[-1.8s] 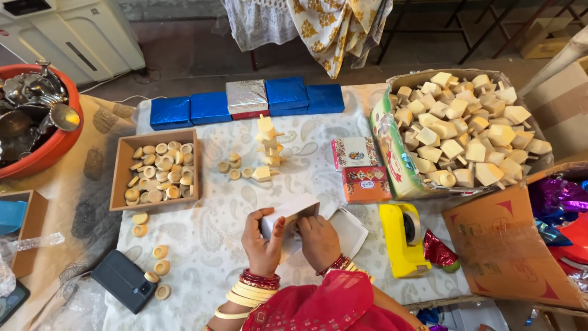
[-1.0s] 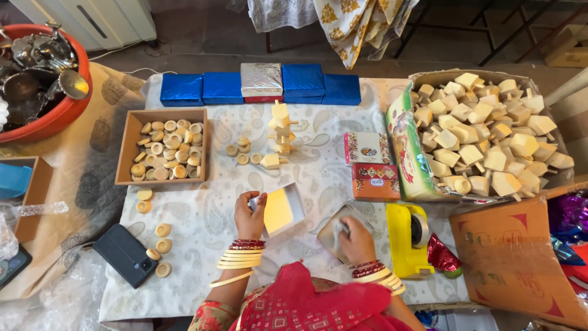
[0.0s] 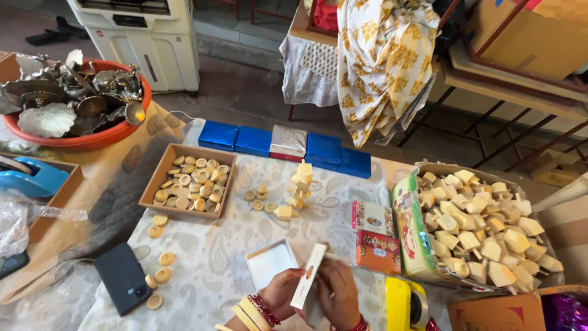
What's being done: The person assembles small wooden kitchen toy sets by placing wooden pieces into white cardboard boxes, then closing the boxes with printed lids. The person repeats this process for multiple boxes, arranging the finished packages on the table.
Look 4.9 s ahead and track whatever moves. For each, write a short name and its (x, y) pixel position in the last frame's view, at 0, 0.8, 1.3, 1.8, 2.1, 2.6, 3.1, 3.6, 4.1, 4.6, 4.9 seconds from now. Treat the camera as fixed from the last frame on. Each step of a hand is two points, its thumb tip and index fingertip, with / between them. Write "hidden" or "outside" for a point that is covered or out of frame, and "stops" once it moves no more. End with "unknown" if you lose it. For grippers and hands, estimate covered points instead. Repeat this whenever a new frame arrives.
floral printed box lid: (311, 278) (304, 256) (305, 254) (317, 256) (318, 267) (316, 271) (324, 273) stops
small white wiping cloth: hidden hidden (307, 268) (348, 289) (341, 267) (341, 247) (339, 255) (334, 289) (310, 288) (307, 259) (335, 265)
left hand: (300, 271)/(317, 268) (298, 250)/(312, 251) (296, 243)/(307, 249) (292, 252)/(299, 250) (306, 266)/(296, 254) (313, 297)/(301, 257) (313, 301)/(300, 262) (313, 301)/(298, 258) stops
right hand: (320, 279)/(320, 268) (303, 292)/(301, 284) (301, 288)/(304, 279) (346, 267)/(346, 264) (335, 265)/(341, 261) (326, 271)/(325, 258) (334, 282)/(328, 263) (327, 289)/(321, 275) (317, 288)/(314, 280) (315, 282)/(310, 268) (329, 286)/(320, 274)

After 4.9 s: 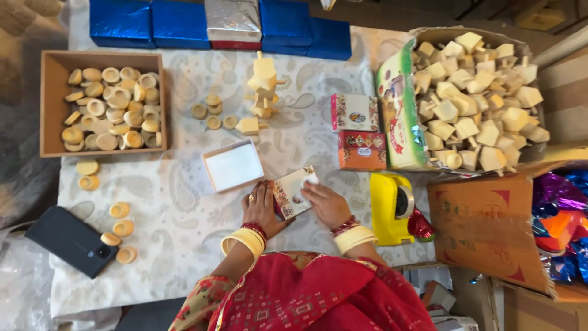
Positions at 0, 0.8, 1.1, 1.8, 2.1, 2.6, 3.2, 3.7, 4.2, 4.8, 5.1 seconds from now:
floral printed box lid: (295, 192) (295, 192) (295, 192) (295, 192) (300, 196) (308, 192) (303, 190) stops
small white wiping cloth: (311, 183) (294, 179) (313, 199) (323, 190) (327, 185) (334, 179) (313, 220) (316, 218) (318, 215) (338, 224) (336, 221)
left hand: (294, 221)/(268, 183) (293, 224)/(271, 184) (295, 223)/(273, 185) (295, 225)/(273, 187) (294, 223)/(274, 185) (297, 235)/(288, 205) (287, 221)/(285, 210) (282, 225)/(288, 208) (285, 220)/(285, 210) (290, 218)/(283, 191) (297, 203)/(292, 175)
right hand: (308, 205)/(296, 195) (283, 217)/(292, 184) (308, 234)/(303, 208) (282, 192)/(274, 176) (311, 192)/(313, 175) (326, 191)/(339, 172) (315, 222)/(312, 210) (291, 231)/(288, 217) (320, 223)/(317, 221) (341, 229)/(341, 221) (339, 224)/(339, 216)

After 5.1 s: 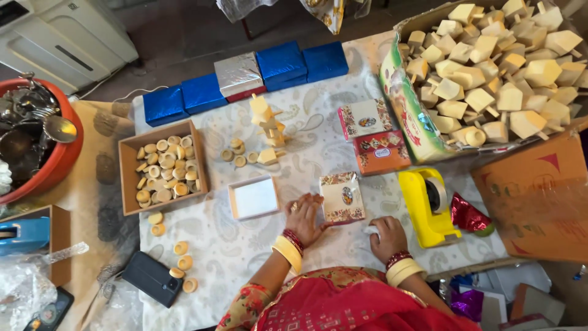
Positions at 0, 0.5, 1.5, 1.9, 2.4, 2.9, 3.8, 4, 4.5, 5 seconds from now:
wooden paddle piece: (268, 156) (272, 157) (245, 192) (249, 193) (254, 194) (260, 195) stops
wooden paddle piece: (259, 105) (259, 105) (259, 105) (259, 105) (256, 112) (268, 208) (282, 215) stops
left hand: (326, 218)/(316, 193) (274, 168)/(265, 148) (252, 201)/(232, 186) (265, 143)/(232, 129) (262, 128)/(235, 112) (271, 218)/(260, 202) (289, 221)/(275, 208) (269, 193)/(256, 182) (256, 166)/(249, 151) (253, 169)/(242, 159)

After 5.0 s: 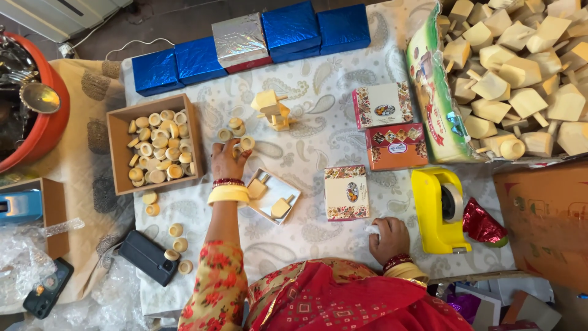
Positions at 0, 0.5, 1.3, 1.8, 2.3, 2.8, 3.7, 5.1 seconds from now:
white cardboard box base: (273, 196) (273, 196) (273, 196) (273, 196) (264, 207) (265, 214) (269, 225) hidden
floral printed box lid: (346, 193) (346, 193) (346, 193) (346, 193) (346, 193) (346, 193) (336, 182) (288, 202)
small white wiping cloth: (372, 230) (370, 231) (371, 230) (369, 231) (368, 240) (369, 236) (321, 237) (321, 237)
small round wooden bowl: (235, 152) (246, 169) (265, 199) hidden hidden hidden hidden hidden
small round wooden bowl: (246, 143) (274, 189) (280, 197) (280, 197) (280, 197) (280, 197) (280, 197) hidden
left hand: (252, 155)/(240, 143) (276, 199)/(267, 187) (285, 214)/(266, 205) (289, 214)/(276, 195) (287, 208)/(271, 187) (273, 186)/(259, 173) (285, 198)/(281, 181) (277, 213)/(265, 198)
right hand: (376, 233)/(376, 223) (375, 231)/(374, 221) (376, 230)/(376, 221) (375, 231)/(375, 222) (374, 231)/(374, 221) (377, 220)/(375, 210) (359, 198)/(359, 184) (304, 229)/(312, 197)

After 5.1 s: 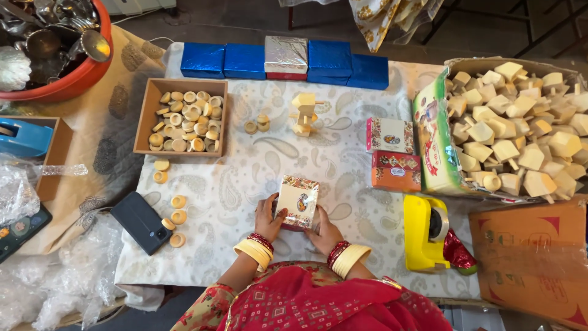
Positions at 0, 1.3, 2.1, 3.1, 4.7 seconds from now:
floral printed box lid: (298, 202) (389, 154) (398, 152) stops
left hand: (286, 210)/(277, 194) (307, 220)/(299, 198) (305, 216)/(302, 203) (307, 215)/(306, 204) (307, 221)/(304, 213)
right hand: (307, 232)/(319, 205) (400, 174)/(400, 163) (414, 165)/(442, 149) (579, 319)/outside (406, 277)/(395, 261)

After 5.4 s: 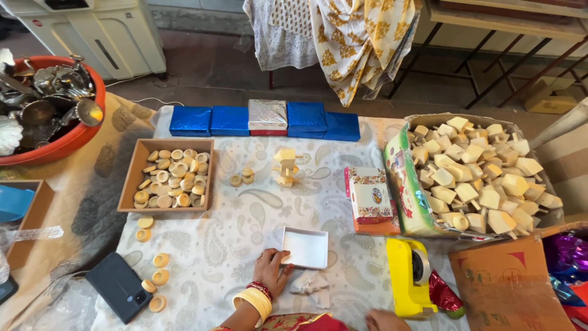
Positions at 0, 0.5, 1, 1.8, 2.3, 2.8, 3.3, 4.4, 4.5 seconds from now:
small white wiping cloth: (311, 285) (311, 285) (311, 285) (307, 269) (283, 246) (281, 251) (279, 256) hidden hidden
white cardboard box base: (305, 248) (306, 245) (304, 244) (272, 253) stops
left hand: (290, 264)/(285, 249) (293, 266)/(287, 254) (290, 266)/(287, 259) (263, 273)/(262, 269) (270, 278)/(258, 239) (270, 275)/(256, 235) (271, 275)/(255, 234) (261, 261)/(261, 238) (262, 259)/(262, 237)

